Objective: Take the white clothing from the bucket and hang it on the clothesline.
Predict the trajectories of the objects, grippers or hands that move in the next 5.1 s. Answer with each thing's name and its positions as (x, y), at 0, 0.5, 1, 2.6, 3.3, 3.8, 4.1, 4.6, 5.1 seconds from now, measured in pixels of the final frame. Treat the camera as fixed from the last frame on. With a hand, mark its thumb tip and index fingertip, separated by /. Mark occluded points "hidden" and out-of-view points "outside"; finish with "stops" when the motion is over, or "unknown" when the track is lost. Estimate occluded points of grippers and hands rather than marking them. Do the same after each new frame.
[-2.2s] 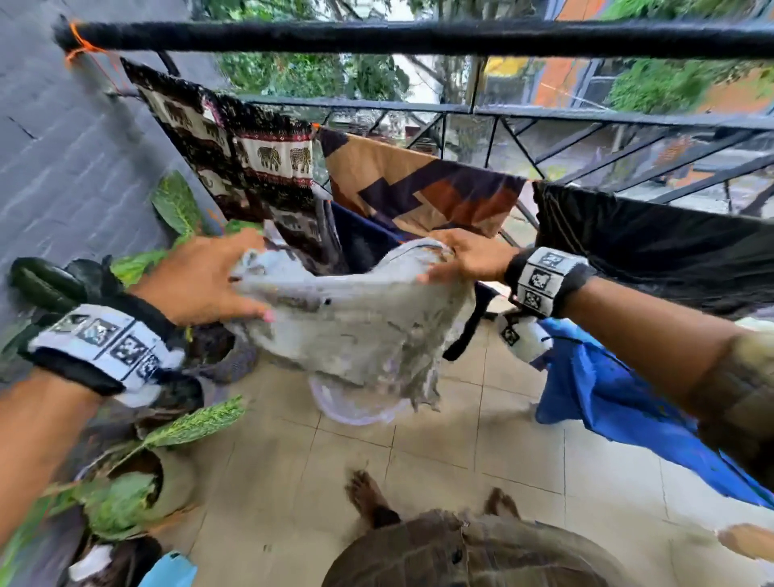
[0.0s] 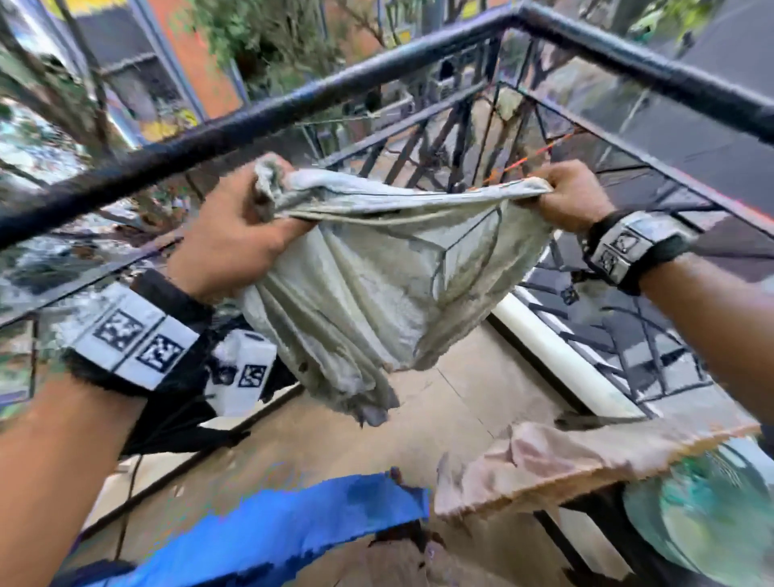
white patterned shirt: (381, 272) (502, 234) (442, 247) (487, 222) (444, 249) (461, 236) (479, 220) (446, 236) (460, 229)
left hand: (329, 214)/(299, 202) (425, 253)/(411, 247) (342, 259)/(337, 275) (369, 257)/(369, 266) (347, 271)/(353, 274) (343, 267)/(344, 272) (339, 245)/(343, 254) (356, 267)/(356, 276) (358, 273)/(357, 275)
right hand: (509, 198)/(509, 202) (595, 144)/(597, 156) (390, 152)/(372, 142) unknown

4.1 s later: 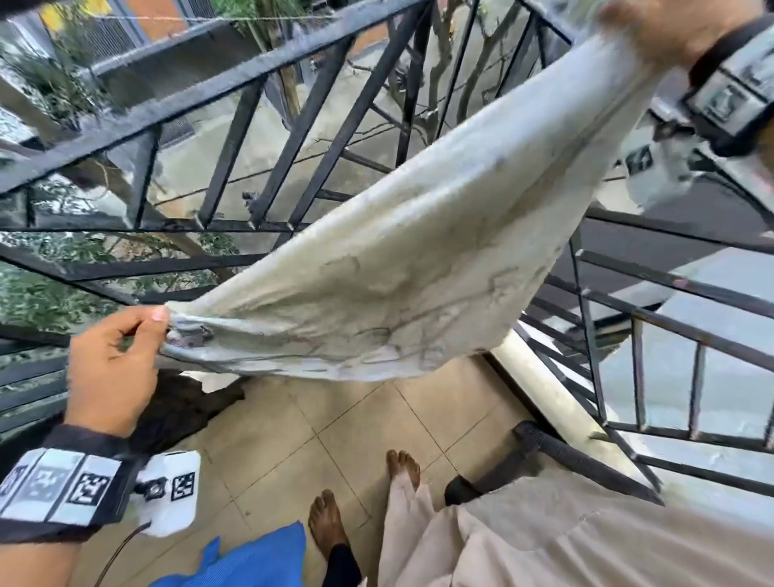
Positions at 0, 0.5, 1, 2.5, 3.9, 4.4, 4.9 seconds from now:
white patterned shirt: (429, 248) (373, 273) (397, 263) (390, 267) (385, 268) (396, 261) (395, 267)
left hand: (160, 304)/(175, 317) (212, 329)/(214, 342) (212, 344)/(211, 345) (149, 357)/(140, 338) (164, 357)/(166, 342) (167, 347)/(171, 340) (205, 354)/(211, 338)

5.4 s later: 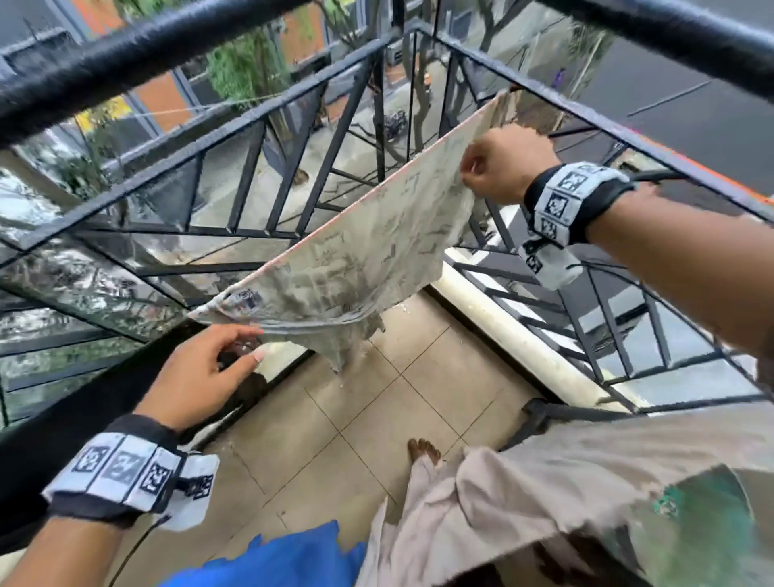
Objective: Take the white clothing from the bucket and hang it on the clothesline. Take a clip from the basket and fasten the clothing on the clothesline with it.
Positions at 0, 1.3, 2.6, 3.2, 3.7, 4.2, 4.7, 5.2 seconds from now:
white patterned shirt: (363, 248) (369, 255) (364, 272) (363, 260) (366, 264) (374, 251) stops
left hand: (260, 359)/(267, 339) (245, 292)/(238, 286) (244, 274)/(244, 295) (213, 276)/(211, 278) (251, 296)/(241, 301) (241, 304)/(236, 284) (357, 365)/(368, 362) outside
right hand: (465, 171)/(462, 171) (468, 176)/(480, 180) (457, 105)/(465, 104) (468, 135)/(479, 125) (404, 273)/(402, 272) (425, 262)/(423, 264) (486, 307)/(487, 305) outside

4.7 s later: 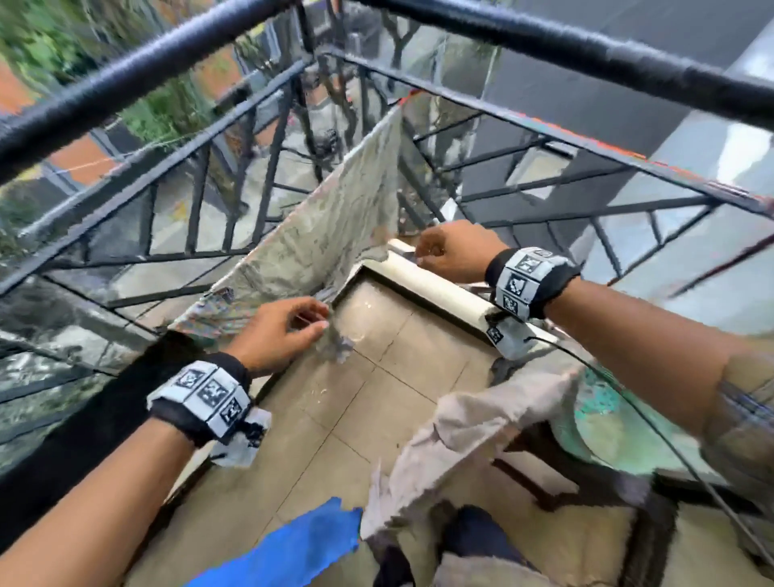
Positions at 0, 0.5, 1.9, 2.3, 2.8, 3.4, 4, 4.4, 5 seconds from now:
green plastic basket: (623, 424) (623, 424) (633, 401) (662, 424) (717, 470) (633, 567) (650, 563) (660, 575) outside
teal clothes clip: hidden hidden hidden (627, 410) (698, 427) (582, 360) (578, 365) (580, 360) (552, 394)
left hand: (324, 328)/(332, 322) (638, 464)/(630, 458) (577, 433)/(573, 400) (591, 433)/(588, 408) (608, 468)/(611, 429) (508, 545)/(512, 505) outside/(555, 552) outside/(545, 562) outside
right hand: (417, 261)/(419, 261) (683, 442)/(686, 447) (581, 423)/(576, 418) (625, 425)/(613, 395) (698, 438)/(690, 420) (585, 367)/(576, 353) (587, 376)/(566, 358) (590, 379)/(563, 351) (555, 405)/(541, 388)

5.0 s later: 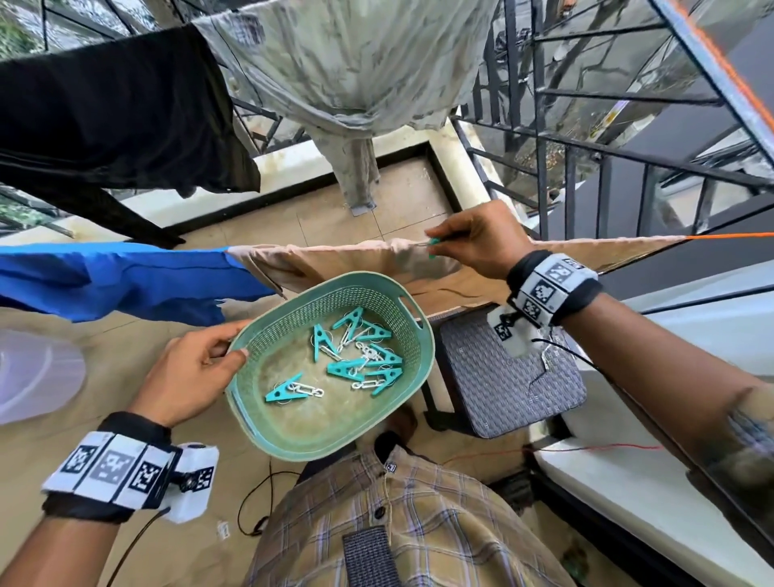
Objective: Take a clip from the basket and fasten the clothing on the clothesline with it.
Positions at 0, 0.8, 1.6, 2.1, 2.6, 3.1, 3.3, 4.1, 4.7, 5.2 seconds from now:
green plastic basket: (329, 366) (313, 360) (175, 396) (71, 424) (76, 414) (54, 414) (47, 408) outside outside outside
teal clothes clip: (285, 390) (285, 390) (285, 390) (254, 402) (234, 398) (214, 394) (193, 369) (165, 248) (131, 262) (80, 248)
left hand: (248, 350)/(269, 323) (220, 353)/(238, 326) (71, 400)/(93, 361) outside outside outside outside outside outside outside
right hand: (431, 250)/(431, 232) (415, 246)/(413, 214) (175, 429)/(148, 406) (110, 448)/(106, 417) (68, 479)/(98, 418) (70, 435)/(80, 412) (33, 417)/(24, 392) (90, 254)/(102, 229) (86, 269)/(92, 237) (36, 243)/(95, 226)

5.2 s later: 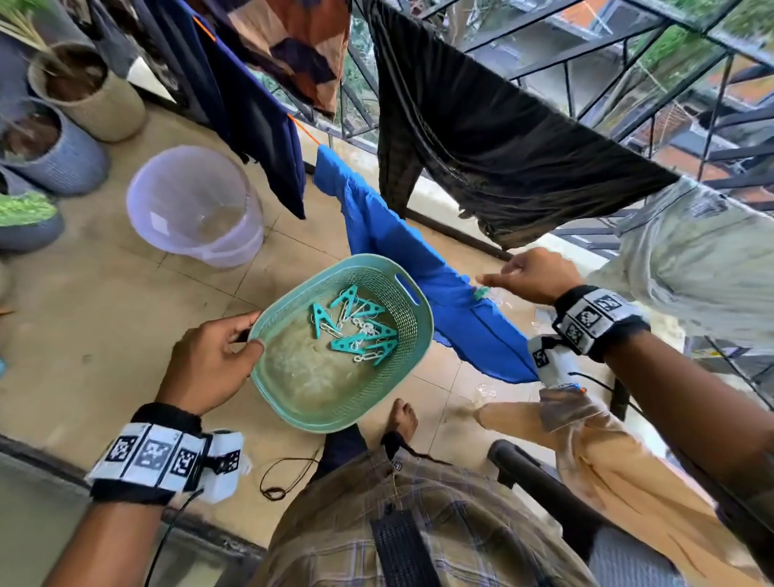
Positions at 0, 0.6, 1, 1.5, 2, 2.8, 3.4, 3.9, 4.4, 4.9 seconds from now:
green plastic basket: (340, 343) (272, 308) (197, 265) (156, 171) (68, 100) outside (59, 46) (75, 25) (62, 24) (59, 2)
teal clothes clip: (322, 320) (322, 320) (322, 320) (219, 223) (171, 132) (189, 23) (283, 101) (274, 107) (257, 79) (231, 51)
left hand: (262, 338)/(280, 314) (192, 301)/(205, 267) (107, 285)/(117, 255) (74, 190)/(73, 162) outside outside outside (6, 27)/outside outside outside
right hand: (476, 275)/(503, 281) (311, 264)/(317, 257) (192, 262)/(210, 246) (148, 187)/(156, 169) (57, 63)/(76, 60) outside (229, 49)/(243, 47) (238, 71)/(257, 71) (225, 70)/(249, 63) (234, 23)/(265, 33)

